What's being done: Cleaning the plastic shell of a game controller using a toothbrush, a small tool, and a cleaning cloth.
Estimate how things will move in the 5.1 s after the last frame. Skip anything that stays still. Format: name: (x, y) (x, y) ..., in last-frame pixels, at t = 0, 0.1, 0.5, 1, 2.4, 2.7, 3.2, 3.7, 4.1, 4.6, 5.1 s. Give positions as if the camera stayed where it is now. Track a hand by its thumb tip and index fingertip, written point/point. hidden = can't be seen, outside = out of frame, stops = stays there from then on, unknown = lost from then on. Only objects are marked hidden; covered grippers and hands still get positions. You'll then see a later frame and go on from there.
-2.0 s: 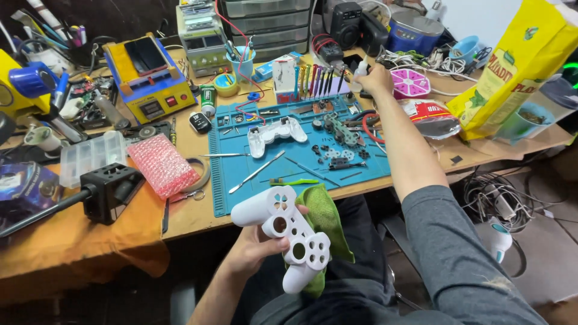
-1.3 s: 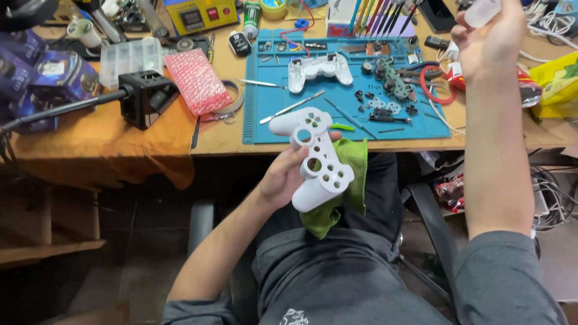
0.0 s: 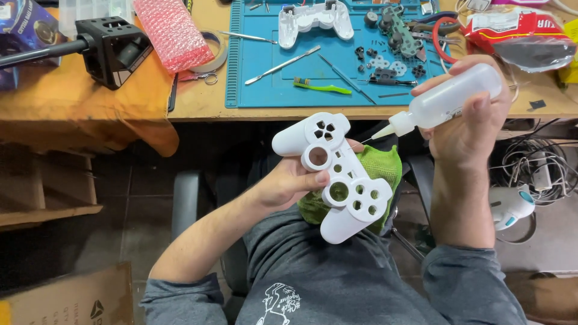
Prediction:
white controller front shell: (336, 170) (337, 170) (337, 174) (337, 174) (337, 175) (337, 175) (337, 176) (338, 178) (339, 176) (337, 175) (322, 173)
green cleaning cloth: (375, 176) (375, 177) (377, 179) (377, 179) (378, 181) (378, 181) (378, 182) (379, 184) (378, 184) (378, 183) (355, 216)
clear needle-tip squeeze bottle: (449, 97) (450, 98) (454, 100) (451, 103) (451, 108) (451, 108) (443, 108) (444, 103) (437, 113) (439, 118) (467, 111)
left hand: (330, 178)/(352, 145) (330, 179)/(352, 147) (330, 182)/(353, 148) (329, 182)/(353, 149) (329, 182)/(355, 150) (328, 182)/(356, 151) (329, 183)/(356, 152) (330, 186)/(356, 153) (333, 184)/(358, 154) (329, 183)/(355, 151) (304, 165)/(353, 154)
right hand: (479, 97)/(453, 72) (482, 100)/(454, 71) (486, 101)/(456, 73) (482, 101)/(456, 77) (480, 107)/(457, 80) (482, 108)/(455, 80) (470, 111)/(451, 81) (469, 102)/(451, 76) (462, 116)/(444, 84) (466, 122)/(448, 88) (502, 114)/(474, 82)

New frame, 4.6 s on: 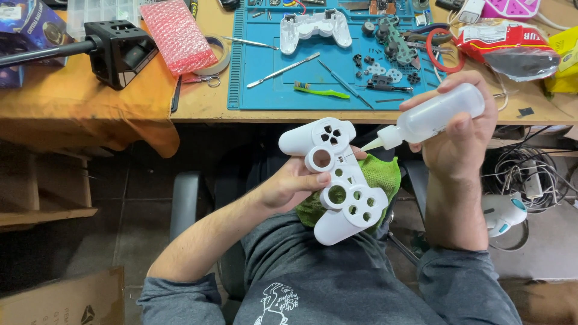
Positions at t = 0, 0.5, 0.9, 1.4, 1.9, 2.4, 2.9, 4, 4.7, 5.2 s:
white controller front shell: (338, 173) (324, 171) (323, 172) (324, 175) (317, 169) (283, 143) (283, 141) (263, 113) (318, 134) (315, 137)
green cleaning cloth: (377, 181) (355, 212) (314, 240) (305, 244) (306, 239) (301, 209) (297, 214) (300, 202) (370, 136) (351, 148)
clear needle-tip squeeze bottle: (435, 116) (459, 109) (449, 127) (451, 126) (441, 115) (349, 65) (321, 54) (317, 58) stops
left hand: (331, 180)/(355, 150) (307, 162)/(353, 153) (306, 162)/(354, 156) (306, 166)/(354, 162) (297, 158)/(343, 148) (259, 132)/(305, 107) (257, 133)/(310, 114) (233, 116)/(280, 83) (302, 134)/(318, 125) (300, 122)/(319, 115)
right hand: (460, 121)/(443, 91) (493, 113)/(467, 85) (483, 137)/(454, 102) (484, 137)/(458, 102) (459, 129)/(459, 94) (337, 76)/(346, 52) (312, 69)/(320, 51) (328, 161)/(323, 173) (386, 105)/(381, 90) (363, 142)/(359, 139)

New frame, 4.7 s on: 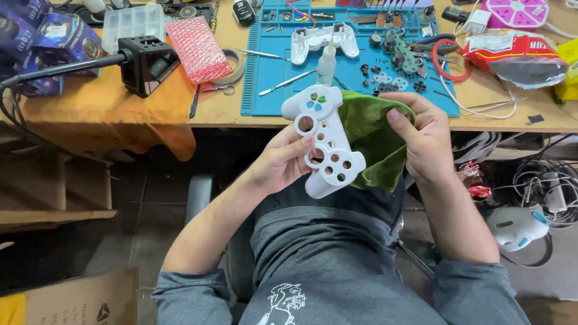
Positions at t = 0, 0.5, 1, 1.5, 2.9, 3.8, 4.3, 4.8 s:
white controller front shell: (325, 137) (322, 141) (324, 149) (323, 150) (320, 147) (328, 153) (327, 157) (332, 157)
green cleaning cloth: (375, 140) (355, 149) (353, 160) (351, 172) (372, 159) (350, 166) (357, 169) (337, 177)
left hand: (310, 137)/(325, 129) (308, 126)/(326, 120) (312, 132)/(329, 131) (310, 133)/(329, 133) (304, 131)/(327, 125) (318, 143)/(336, 136) (318, 141)/(339, 140) (348, 212)/(343, 155)
right hand: (390, 110)/(385, 97) (366, 144)/(363, 141) (357, 167)/(365, 165) (360, 185)/(364, 183) (400, 119)/(386, 121) (372, 183)/(377, 181) (378, 196)/(377, 186) (349, 196)/(337, 184)

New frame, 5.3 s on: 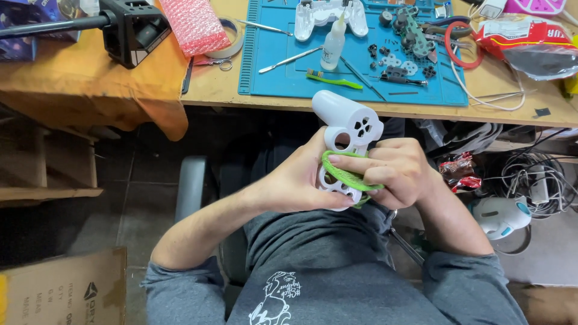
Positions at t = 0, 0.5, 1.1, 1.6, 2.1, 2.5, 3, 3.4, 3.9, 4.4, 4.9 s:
white controller front shell: (346, 149) (342, 156) (341, 156) (334, 149) (334, 151) (335, 152) (330, 144) (329, 144) (324, 141) (325, 144) (329, 144)
green cleaning cloth: (348, 173) (355, 149) (366, 144) (356, 161) (369, 162) (369, 162) (367, 173) (358, 176) (356, 175) (355, 179) (343, 174)
left hand: (356, 203)/(351, 149) (355, 203)/(352, 146) (349, 202)/(353, 145) (346, 195)/(346, 142) (343, 196)/(345, 144) (342, 197)/(343, 144) (341, 184)/(338, 136) (320, 133)/(333, 127) (319, 127)/(332, 126) (317, 133)/(330, 128) (318, 126)/(338, 121)
right hand: (373, 190)/(371, 185) (374, 169)/(373, 164) (380, 170)/(382, 163) (380, 191)/(376, 185) (393, 179)/(391, 172) (394, 181)/(393, 174) (397, 191)/(389, 188) (383, 211)/(377, 206) (377, 210)/(376, 206) (379, 213)/(376, 209) (361, 193)/(361, 190)

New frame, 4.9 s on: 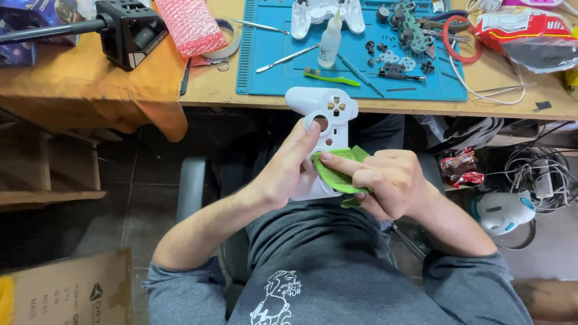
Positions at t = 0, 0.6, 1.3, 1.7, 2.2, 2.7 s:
white controller front shell: (327, 141) (325, 141) (328, 142) (330, 141) (337, 141) (339, 141)
green cleaning cloth: (341, 172) (345, 163) (354, 157) (350, 162) (349, 175) (349, 177)
left hand: (316, 123)/(336, 118) (308, 132)/(339, 117) (319, 145)/(329, 122) (329, 150)/(336, 125) (338, 159)/(343, 141) (339, 158)/(346, 142)
right hand: (359, 190)/(359, 187) (365, 189)/(365, 179) (371, 175)/(378, 168) (350, 154)/(375, 151) (355, 141)/(347, 143) (350, 146)/(347, 136)

